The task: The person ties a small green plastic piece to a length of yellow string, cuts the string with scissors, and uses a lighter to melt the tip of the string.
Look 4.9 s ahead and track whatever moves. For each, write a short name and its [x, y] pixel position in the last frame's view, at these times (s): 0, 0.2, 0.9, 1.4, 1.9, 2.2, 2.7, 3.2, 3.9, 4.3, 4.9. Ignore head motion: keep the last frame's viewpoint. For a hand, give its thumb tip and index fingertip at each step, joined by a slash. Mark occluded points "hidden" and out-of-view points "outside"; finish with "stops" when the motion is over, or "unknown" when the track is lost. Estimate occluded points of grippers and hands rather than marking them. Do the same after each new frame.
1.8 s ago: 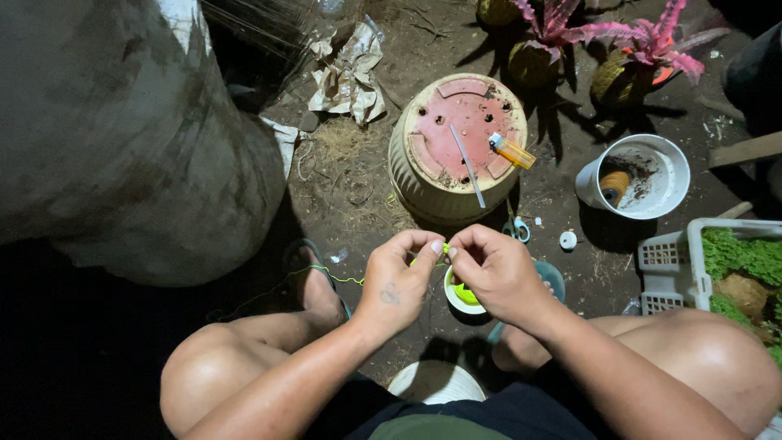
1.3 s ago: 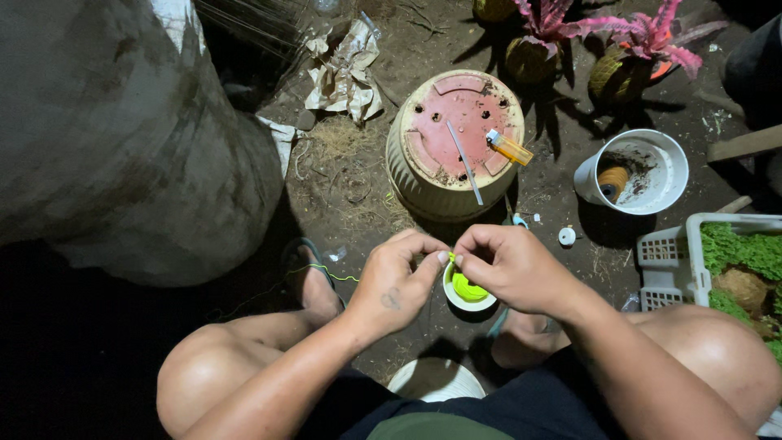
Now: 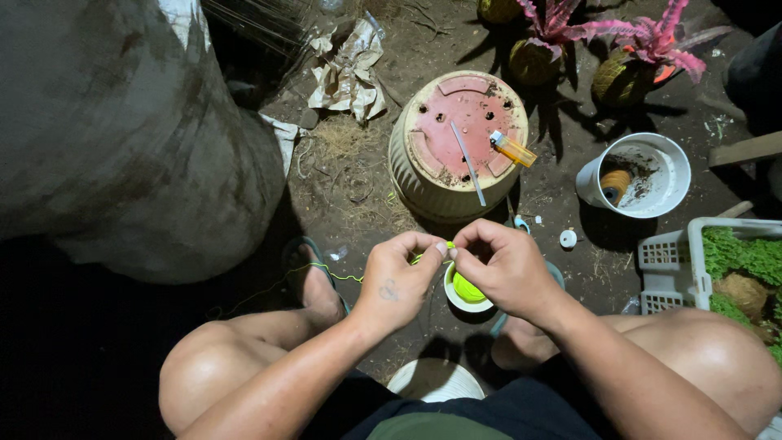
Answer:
right hand: [453, 254]/[457, 253] [457, 250]/[460, 249] [455, 248]/[454, 238] [459, 239]/[457, 236] [460, 238]/[456, 235] [461, 238]/[457, 235] [460, 245]/[451, 241] [459, 249]/[453, 239] [454, 252]/[454, 244] [461, 245]/[455, 236] [456, 248]/[452, 234]

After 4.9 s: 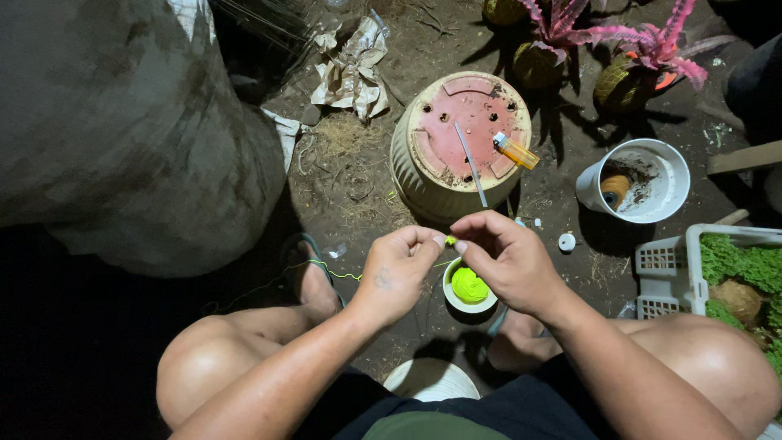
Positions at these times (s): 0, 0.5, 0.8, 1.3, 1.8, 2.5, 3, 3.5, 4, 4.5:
neon yellow string: [450, 240] [448, 238] [446, 242] [446, 248] [448, 256] [445, 251] [447, 252] [446, 245] stops
left hand: [439, 238]/[445, 245] [438, 244]/[441, 247] [439, 246]/[443, 246] [439, 254]/[440, 243] [437, 258]/[439, 251] [435, 249]/[436, 255] [436, 251]/[435, 252] [436, 245]/[439, 249] [442, 256]/[440, 242] [438, 250]/[439, 242]
right hand: [458, 248]/[454, 233] [466, 236]/[457, 228] [455, 247]/[450, 242] [454, 251]/[454, 246] [456, 263]/[457, 252] [457, 260]/[457, 252] [462, 250]/[452, 238] [457, 250]/[451, 248] stops

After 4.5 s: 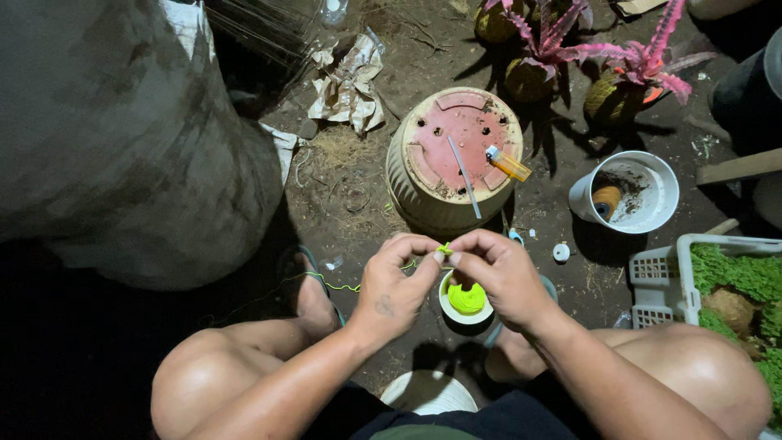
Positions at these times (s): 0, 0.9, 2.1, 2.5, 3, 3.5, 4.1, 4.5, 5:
neon yellow string: [444, 249] [442, 252] [448, 261] [452, 259] [448, 261] [448, 263] [453, 259] stops
left hand: [437, 256]/[438, 248] [438, 262]/[435, 253] [440, 269]/[440, 258] [443, 268]/[440, 260] [441, 267]/[442, 258] [440, 267]/[442, 258] [454, 276]/[448, 262] [444, 281]/[447, 261] [443, 271]/[447, 260]
right hand: [455, 257]/[449, 255] [464, 253]/[467, 245] [456, 265]/[456, 264] [464, 262]/[468, 260] [459, 267]/[457, 262] [457, 265]/[458, 258] [459, 264]/[456, 267] [462, 265]/[457, 266] [476, 261]/[471, 251]

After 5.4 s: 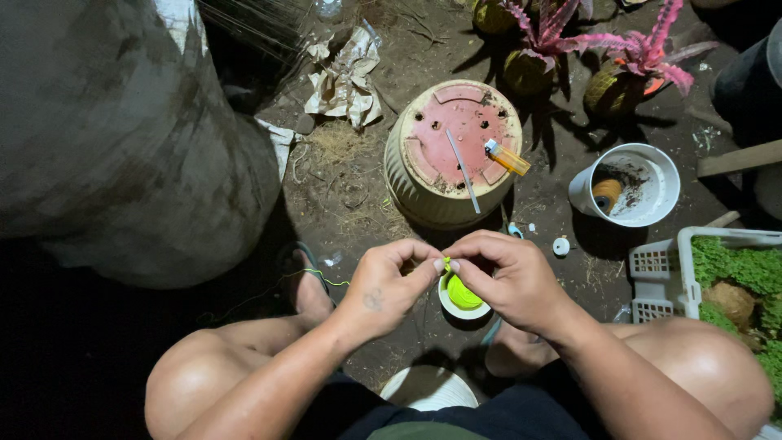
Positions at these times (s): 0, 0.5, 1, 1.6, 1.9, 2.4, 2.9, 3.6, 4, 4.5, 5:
neon yellow string: [446, 264] [445, 264] [449, 263] [444, 267] [445, 259] [443, 262] [443, 256] [441, 259] [447, 251] [439, 249] [446, 252]
left hand: [438, 265]/[441, 264] [438, 264]/[439, 259] [438, 265]/[439, 264] [435, 268]/[437, 259] [433, 261]/[435, 256] [432, 262]/[432, 258] [431, 247]/[431, 232] [424, 251]/[425, 253] [436, 262]/[437, 258] [426, 254]/[428, 248] [435, 260]/[439, 251]
right hand: [459, 266]/[450, 258] [454, 267]/[449, 263] [459, 267]/[457, 260] [456, 272]/[457, 265] [453, 270]/[452, 255] [451, 263]/[454, 260] [451, 261]/[452, 254] [455, 261]/[455, 255] [459, 252]/[458, 244] [453, 261]/[447, 241] [460, 253]/[456, 245]

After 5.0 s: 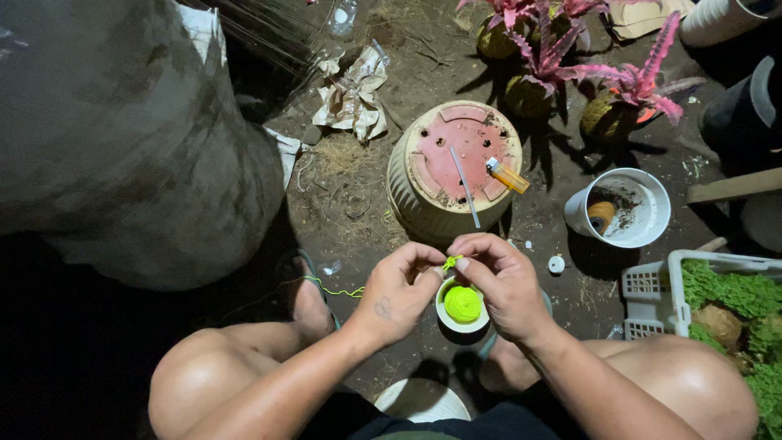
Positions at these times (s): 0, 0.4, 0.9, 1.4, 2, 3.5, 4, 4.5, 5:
left hand: [439, 269]/[442, 261] [445, 271]/[447, 269] [442, 263]/[443, 258] [435, 266]/[437, 255] [436, 257]/[434, 257] [440, 266]/[436, 261] [442, 283]/[438, 283] [441, 290]/[436, 294] [446, 296]/[439, 299]
right hand: [463, 264]/[459, 256] [462, 266]/[460, 260] [461, 262]/[465, 253] [458, 265]/[458, 248] [461, 268]/[453, 255] [464, 265]/[463, 264] [465, 270]/[466, 267] [466, 267]/[463, 264] [474, 247]/[468, 246]

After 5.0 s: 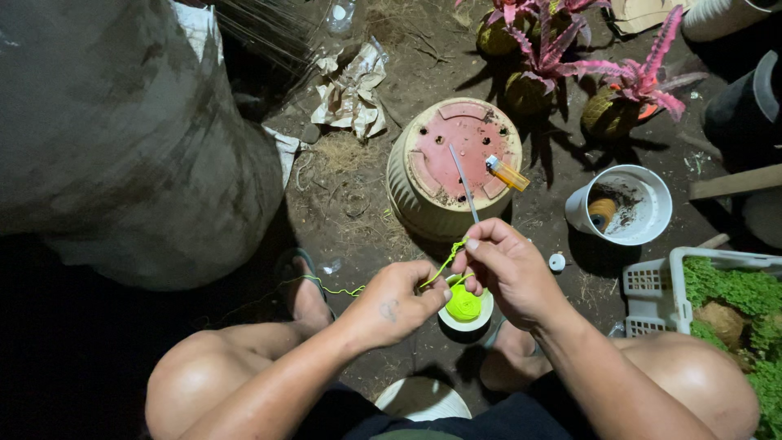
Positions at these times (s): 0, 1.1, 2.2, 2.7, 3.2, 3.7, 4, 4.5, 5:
neon yellow string: [446, 263] [436, 271] [433, 253] [432, 252] [438, 256] [353, 288] [445, 264] [455, 263] [451, 255]
left hand: [444, 291]/[438, 294] [444, 295]/[441, 298] [422, 244]/[429, 260] [426, 249]/[433, 265] [416, 258]/[411, 274] [450, 258]/[461, 243] [449, 268]/[446, 254] [447, 266]/[448, 259] [442, 260]/[447, 261]
right hand: [472, 241]/[467, 241] [466, 275]/[452, 249] [452, 263]/[439, 266] [448, 264]/[435, 264] [467, 250]/[459, 244] [457, 269]/[449, 265] [470, 262]/[461, 259] [469, 262]/[461, 252] [466, 265]/[460, 247]

